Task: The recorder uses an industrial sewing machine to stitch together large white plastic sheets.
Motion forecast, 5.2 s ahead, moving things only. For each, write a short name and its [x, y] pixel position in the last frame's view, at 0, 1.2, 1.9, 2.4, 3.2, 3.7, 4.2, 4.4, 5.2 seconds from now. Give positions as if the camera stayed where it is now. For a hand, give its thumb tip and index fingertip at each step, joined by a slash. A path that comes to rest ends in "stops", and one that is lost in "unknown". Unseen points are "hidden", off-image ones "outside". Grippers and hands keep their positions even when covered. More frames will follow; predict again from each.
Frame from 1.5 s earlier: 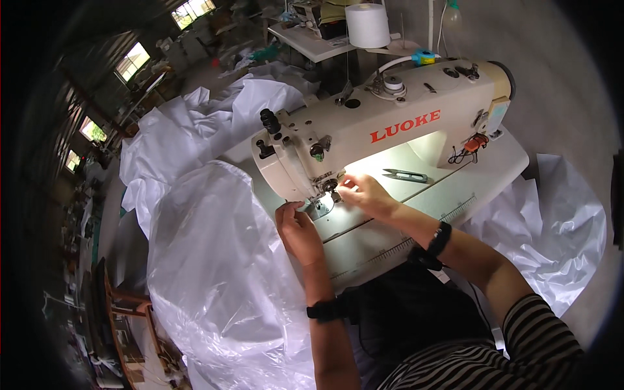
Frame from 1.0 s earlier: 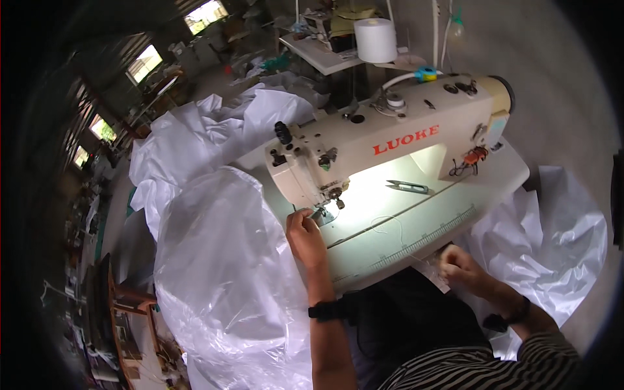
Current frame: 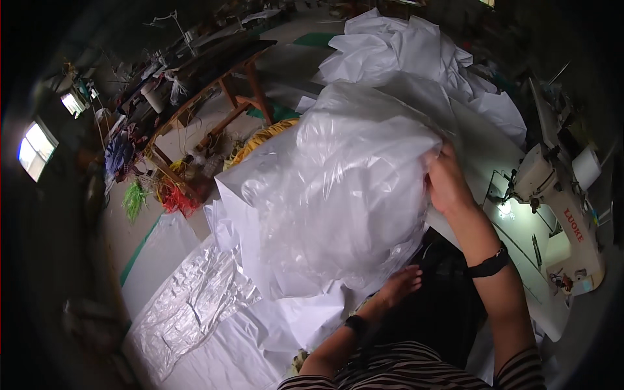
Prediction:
white plastic sheet with clear panel: [336, 195] [361, 170] [346, 167] [331, 166] [230, 274] [203, 315] [252, 301] [275, 210] [378, 197]
left hand: [414, 274]/[420, 269] [325, 290]/[326, 289] [246, 267]/[252, 261] [224, 250]/[230, 239] unknown
right hand: [420, 144]/[411, 134] [476, 61]/[458, 54] [481, 97]/[465, 90] [465, 127]/[464, 110] [308, 282]/[300, 275] [280, 326]/[273, 281] [299, 330]/[304, 336] [370, 97]/[352, 112] [439, 282]/[460, 259]

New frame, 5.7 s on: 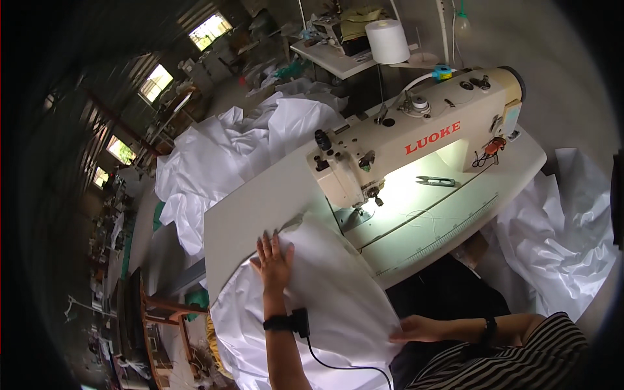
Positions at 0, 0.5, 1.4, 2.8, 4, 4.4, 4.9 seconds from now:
white plastic sheet with clear panel: [312, 307] [328, 314] [333, 315] [383, 286] outside stops
white plastic sheet: [556, 234] [556, 234] [556, 234] [574, 234] [415, 264] [241, 339] [250, 354]
left hand: [290, 247]/[272, 234] [312, 242]/[306, 229] [321, 256]/[316, 258] [312, 242]/[301, 240] [201, 305]/[199, 295] [252, 308]/[250, 301] outside/[197, 383]
right hand: [391, 343]/[386, 341] [405, 344]/[420, 338] [346, 240]/[354, 239] [543, 252]/[549, 238] [202, 272]/[197, 254] [328, 306]/[305, 290] [381, 340]/[360, 333]

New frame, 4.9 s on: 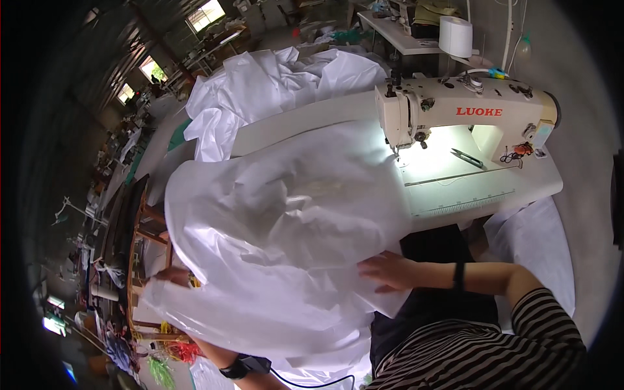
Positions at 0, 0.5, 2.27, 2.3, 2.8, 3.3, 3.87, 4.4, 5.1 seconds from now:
white plastic sheet with clear panel: [312, 370] [312, 370] [312, 370] [312, 370] [374, 319] [376, 313] [383, 302] [379, 306] [392, 301]
white plastic sheet: [283, 234] [293, 246] [387, 210] [388, 212] [404, 212] [413, 205] [426, 187] [422, 195] [442, 190]
left hand: [191, 311]/[185, 287] [176, 251]/[176, 249] [369, 182]/[364, 182] [371, 181]/[365, 182] [369, 180]/[364, 180] [370, 181]/[365, 182] [383, 181]/[378, 181] [379, 182]/[374, 182] [388, 183]/[392, 178]
right hand: [375, 297]/[357, 283] [346, 313]/[326, 280] [432, 279]/[427, 270] [425, 270]/[424, 262] [409, 264]/[402, 265] [403, 264]/[404, 268] [422, 251]/[421, 264] [420, 255]/[409, 264] [421, 251]/[424, 238]

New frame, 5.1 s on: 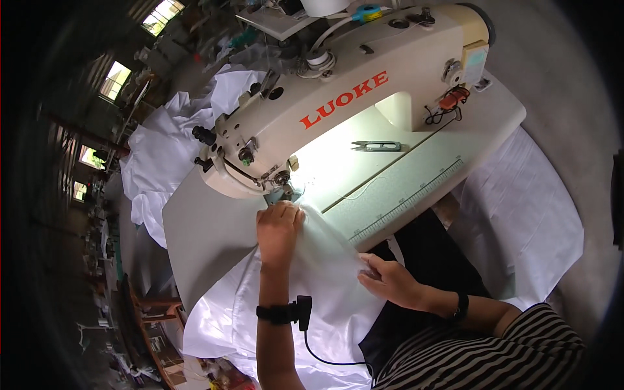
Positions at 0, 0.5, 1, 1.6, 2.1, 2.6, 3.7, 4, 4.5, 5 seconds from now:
white plastic sheet with clear panel: [322, 369] [318, 365] [312, 369] [254, 369] [249, 367] [252, 367] [246, 372] [280, 363] [288, 378] [278, 381]
white plastic sheet: [293, 291] [291, 280] [291, 284] [277, 293] [272, 282] [275, 279] [270, 279] [277, 270] [277, 270] [273, 275]
left hand: [296, 215]/[298, 207] [297, 213]/[300, 206] [300, 213]/[304, 205] [310, 233]/[298, 211] [314, 222]/[300, 200] [315, 220]/[301, 199] [300, 225]/[296, 206] [323, 330]/[318, 322] [327, 333]/[317, 329] [218, 326]/[200, 327]
right hand: [360, 279]/[360, 261] [365, 279]/[344, 256] [344, 265]/[348, 257] [337, 261]/[327, 243] [331, 248]/[326, 233] [311, 176]/[317, 177] [336, 220]/[344, 218] [387, 268]/[384, 256] [368, 306]/[366, 299] [368, 339]/[373, 334]

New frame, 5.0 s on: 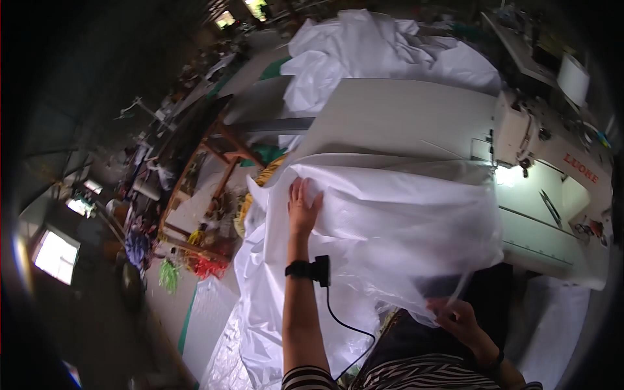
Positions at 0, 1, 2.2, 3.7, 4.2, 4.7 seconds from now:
white plastic sheet with clear panel: [336, 288] [378, 289] [371, 310] [342, 302] [337, 292] [330, 309]
white plastic sheet: [380, 210] [371, 200] [371, 207] [399, 231] [397, 223] [405, 248]
left hand: [315, 197]/[299, 182] [338, 279]/[340, 273] [335, 300]/[336, 291] [353, 352]/[355, 346] [352, 349]/[347, 345] [383, 364]/[384, 361]
right hand: [435, 320]/[442, 320] [441, 354]/[445, 351] [435, 375]/[440, 371] [373, 380]/[363, 371] [469, 271]/[477, 258] [429, 386]/[432, 382]

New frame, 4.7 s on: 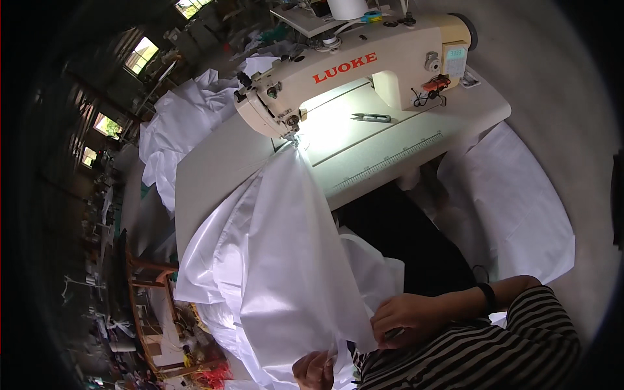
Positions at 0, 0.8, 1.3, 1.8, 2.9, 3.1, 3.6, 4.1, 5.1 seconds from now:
white plastic sheet with clear panel: [258, 341] [247, 349] [231, 310] [233, 302] [262, 317] [267, 324] [270, 325] [276, 329] [305, 297]
white plastic sheet: [278, 258] [272, 264] [265, 246] [260, 223] [261, 218] [265, 219] [265, 222] [265, 219] [251, 222]
left hand: [327, 354]/[322, 352] [351, 347]/[348, 344] [366, 347]/[365, 344] [338, 291]/[341, 283] [326, 299]/[322, 289] [306, 301]/[284, 290] [321, 287]/[309, 280] [304, 275]/[290, 274] [279, 306]/[277, 297]
right hand: [384, 344]/[384, 338] [346, 308]/[334, 294] [324, 210]/[321, 187] [329, 219]/[323, 192] [366, 288]/[357, 271] [409, 271]/[397, 264] [365, 285]/[349, 273] [325, 276]/[326, 260] [388, 288]/[391, 291]

